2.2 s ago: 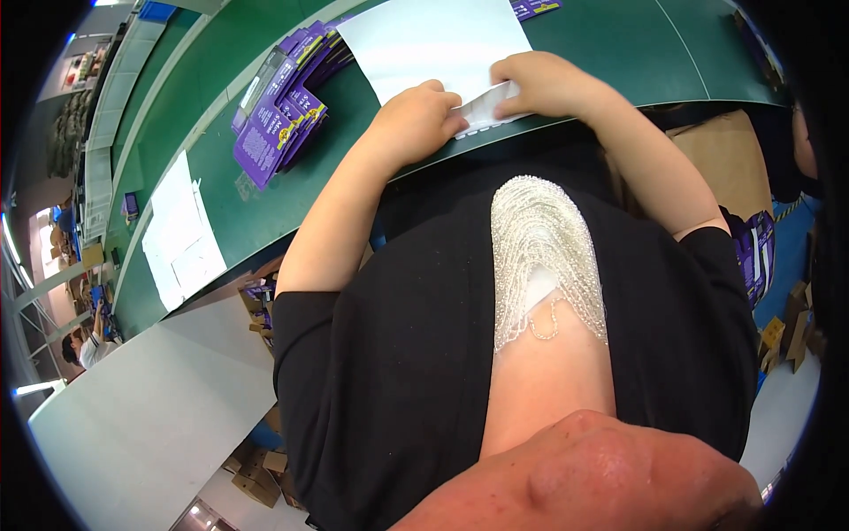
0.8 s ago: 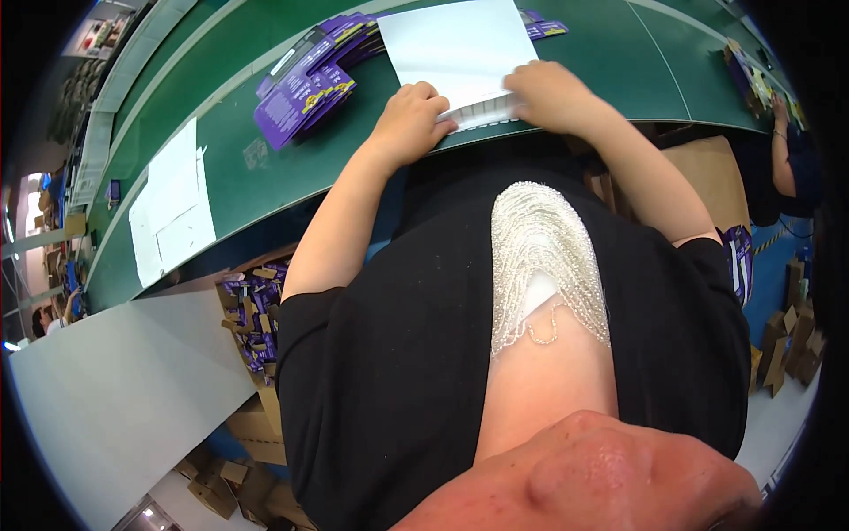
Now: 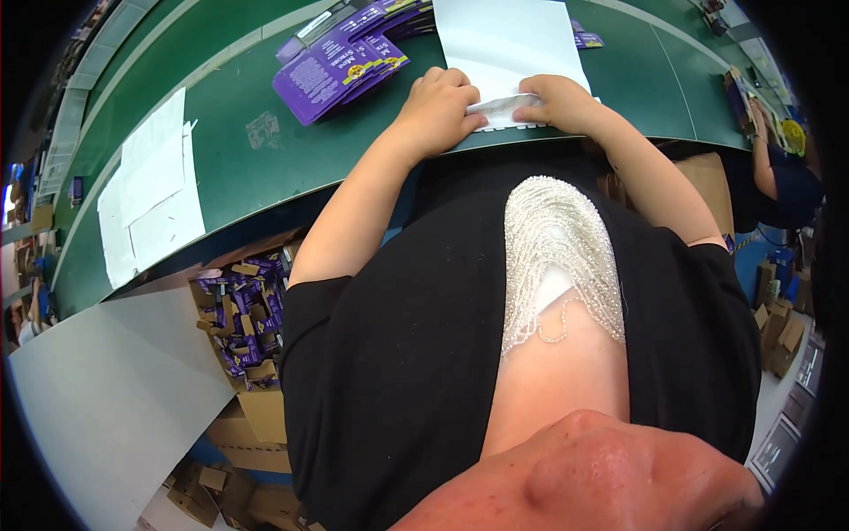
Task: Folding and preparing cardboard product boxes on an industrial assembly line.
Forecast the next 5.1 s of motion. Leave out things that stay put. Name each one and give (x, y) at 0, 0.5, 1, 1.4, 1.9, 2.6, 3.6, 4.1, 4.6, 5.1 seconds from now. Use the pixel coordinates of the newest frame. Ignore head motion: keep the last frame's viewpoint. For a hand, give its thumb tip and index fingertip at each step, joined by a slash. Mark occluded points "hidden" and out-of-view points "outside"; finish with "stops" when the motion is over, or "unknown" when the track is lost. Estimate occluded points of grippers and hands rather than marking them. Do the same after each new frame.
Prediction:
white barcode label sheet: (509, 56) (523, 87) (585, 136) (534, 118) (533, 116) (541, 106) stops
single flat purple box: (585, 37) (585, 37) (585, 37) (585, 37) (585, 37) (540, 58) (533, 70) (533, 70) (540, 15) (342, 51)
stack of flat purple boxes: (345, 56) (345, 56) (345, 56) (345, 56) (345, 56) (345, 56) (345, 56) (345, 56) (345, 56) (332, 70)
small white barcode sticker: hidden hidden hidden hidden hidden (530, 27) (522, 36) (524, 38) outside (320, 33)
left hand: (476, 118)/(469, 106) (484, 120)/(493, 86) (525, 134)/(508, 128) (492, 100)/(480, 97) (501, 90)/(490, 87) (538, 85)/(526, 68) (529, 80)/(526, 47) (522, 81)/(522, 48) (447, 35)/(462, 9) (330, 42)/(317, 33)
right hand: (518, 116)/(532, 107) (543, 92)/(533, 88) (657, 210)/(617, 147) (608, 176)/(603, 169) (585, 80)/(583, 72) (552, 24)/(556, 30) (540, 30)/(548, 36) (542, 33)/(552, 25) (593, 17)/outside (380, 29)/(375, 7)

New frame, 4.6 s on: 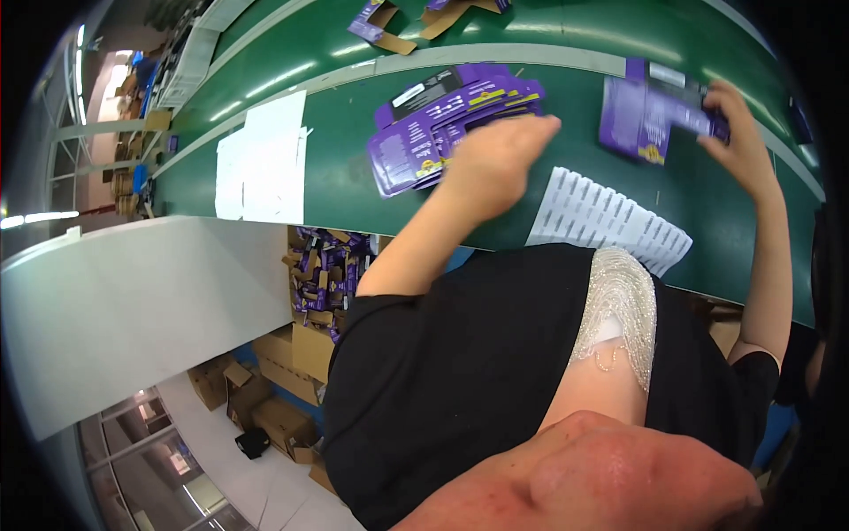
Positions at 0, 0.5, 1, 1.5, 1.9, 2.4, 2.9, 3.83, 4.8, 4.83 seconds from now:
single flat purple box: (653, 110) (434, 121) hidden hidden hidden hidden hidden hidden hidden hidden
stack of flat purple boxes: (438, 122) (421, 139) (439, 137) (460, 24) (503, 73) (531, 81) (588, 50) (790, 218) (806, 218) (809, 223)
small white barcode sticker: (667, 76) (420, 93) hidden hidden hidden hidden (538, 47) (787, 205) hidden hidden
left hand: (521, 142)/(542, 117) (428, 106)/(426, 81) (434, 122)/(433, 108) (471, 75)/(415, 17) (526, 132)/(472, 65) (540, 139)/(494, 69) (578, 65)/(561, 39) (543, 87)/(548, 81) (464, 91)/(466, 80) (461, 93)/(463, 82)
right hand: (700, 139)/(699, 105) (464, 118)/(464, 91) (434, 157)/(453, 162) (515, 75)/(513, 39) (549, 119)/(525, 75) (576, 128)/(548, 76) (621, 73)/(612, 37) (802, 235)/(800, 226) (787, 219)/(801, 214) (791, 221)/(804, 216)

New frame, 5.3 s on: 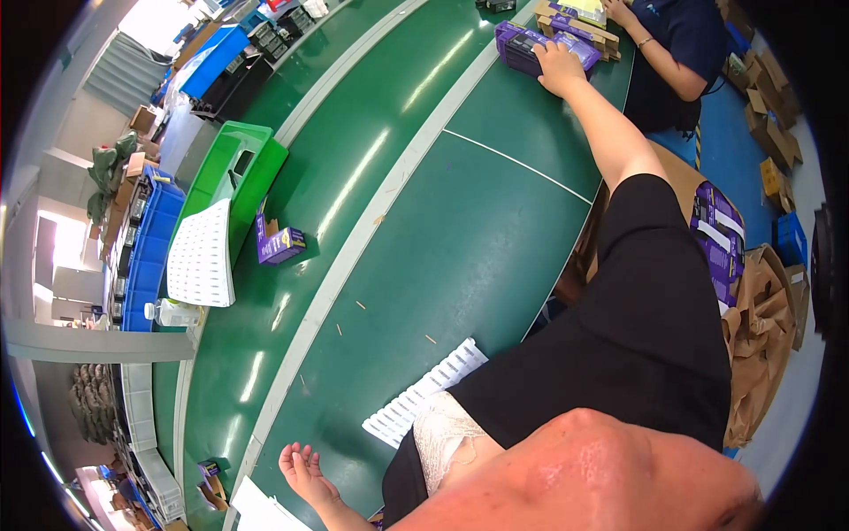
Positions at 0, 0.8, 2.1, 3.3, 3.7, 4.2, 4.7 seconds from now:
bundle of flat purple boxes: (720, 269) (720, 269) (700, 309) (694, 300) (689, 293) (700, 303) (710, 261)
white paper band: hidden (687, 321) (666, 277) (677, 292) (675, 281) (690, 289) (700, 233)
left hand: (293, 452)/(288, 444) (271, 410)/(269, 397) (281, 412)/(279, 399) unknown
right hand: (547, 74)/(540, 49) (701, 226)/(701, 235) (663, 280)/(670, 282) (673, 290)/(672, 288) (671, 276)/(670, 277) (687, 285)/(684, 290) (712, 250)/(691, 242)

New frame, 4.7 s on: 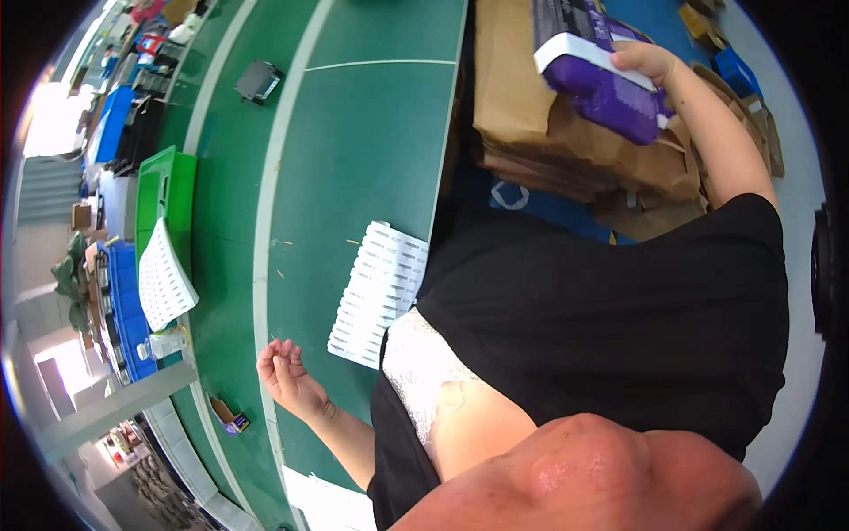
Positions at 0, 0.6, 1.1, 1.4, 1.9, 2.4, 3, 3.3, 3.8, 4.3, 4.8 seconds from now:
bundle of flat purple boxes: (594, 64) (262, 223) (279, 240) (283, 248) (284, 251) (284, 251) (297, 249) (285, 239) (277, 259) (276, 256) (273, 270)
white paper band: (584, 52) (415, 140) (291, 238) (293, 253) (292, 246) (283, 232) (286, 237) (289, 228) (404, 191) hidden hidden
left hand: (276, 355)/(269, 343) (313, 238)/(250, 221) (272, 235)/(274, 229) (285, 249)/(297, 253) (301, 254)/(296, 260) (273, 290)/(277, 294) (271, 247)/(283, 247) (269, 240)/(280, 236) (252, 278)/(259, 264) (248, 286)/(255, 268) (270, 247)/(277, 236)
right hand: (606, 63)/(586, 69) (312, 221)/(274, 193) (284, 237)/(296, 215) (287, 240)/(279, 227) (297, 240)/(301, 233) (285, 223)/(292, 226) (289, 229)/(289, 228) (287, 221)/(287, 222) (477, 162)/(476, 161) (479, 236)/(473, 218) (387, 232)/(362, 228)

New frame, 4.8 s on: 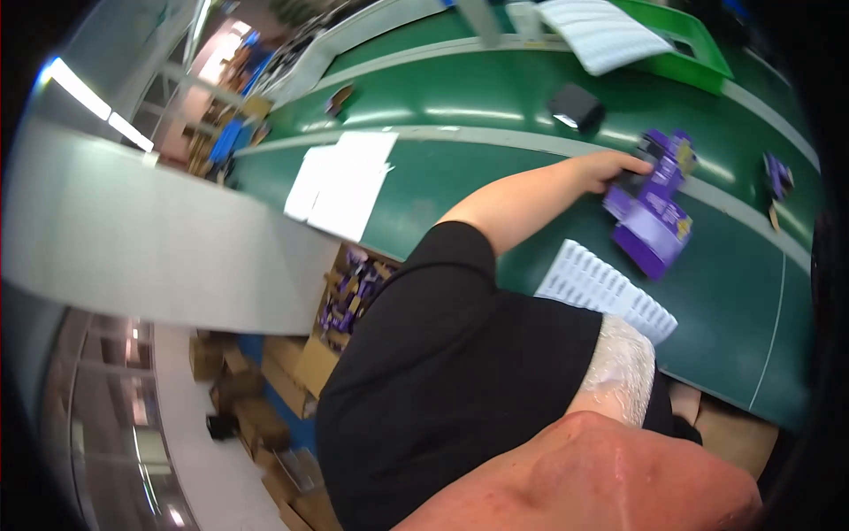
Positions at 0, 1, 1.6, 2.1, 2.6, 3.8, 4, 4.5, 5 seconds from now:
small black device: (576, 108) (576, 108) (507, 89) (437, 101) (528, 118) (513, 179) (499, 159) (471, 122) (463, 118)
open purple product box: (776, 181) (776, 181) (722, 105) (516, 164) (498, 176) (501, 186) (498, 175) (459, 129) (449, 123)
left hand: (645, 172)/(651, 177) (543, 104)/(512, 71) (521, 99)/(499, 79) (407, 106)/(458, 76) (488, 165)/(512, 137) (514, 212)/(512, 177) (516, 200)/(514, 170) (460, 142)/(452, 115) (423, 131)/(403, 114)
right hand: (646, 299)/(651, 270) (693, 385)/(690, 367) (712, 113)/(710, 92) (539, 160)/(531, 132) (555, 140)/(541, 92) (532, 188)/(498, 157) (527, 191)/(505, 149) (685, 189)/(677, 158) (699, 191)/(691, 154)

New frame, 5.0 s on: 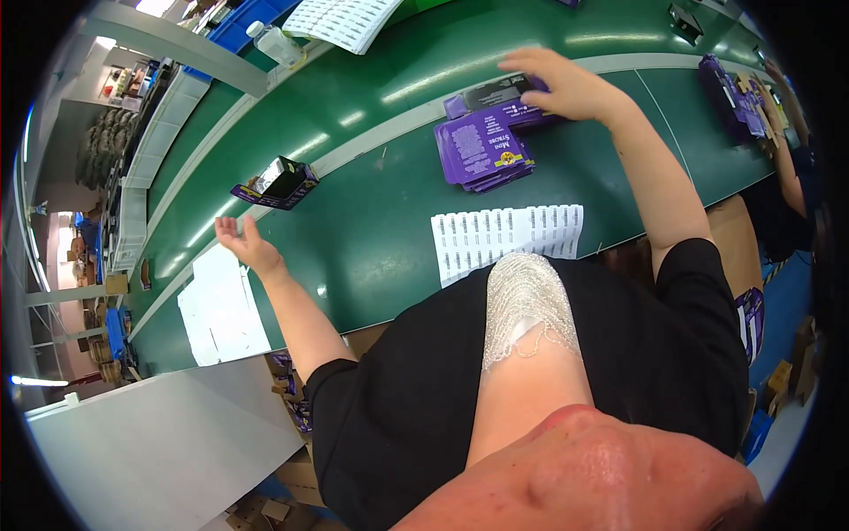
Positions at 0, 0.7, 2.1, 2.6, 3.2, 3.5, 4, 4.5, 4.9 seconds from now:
open purple product box: hidden hidden (364, 79) (347, 164) (369, 188) (343, 232) (370, 220) (383, 224) (380, 225)
small black device: (685, 23) (685, 23) (685, 23) (619, 4) (384, 86) (274, 293) (313, 276) (343, 258) (339, 256)
left hand: (254, 210)/(228, 207) (426, 148)/(488, 112) (348, 90)/(350, 78) (326, 186)/(320, 168) (367, 212)/(339, 184) (354, 249)/(325, 221) (378, 246)/(338, 222) (379, 252)/(344, 234) (389, 249)/(359, 225)
right hand: (530, 88)/(504, 63) (570, 71)/(559, 50) (527, 17)/outside (616, 15)/(634, 16) (486, 58)/(453, 32) (379, 197)/(343, 174) (391, 217)/(364, 207) (381, 234)/(360, 231) (371, 240)/(357, 237)

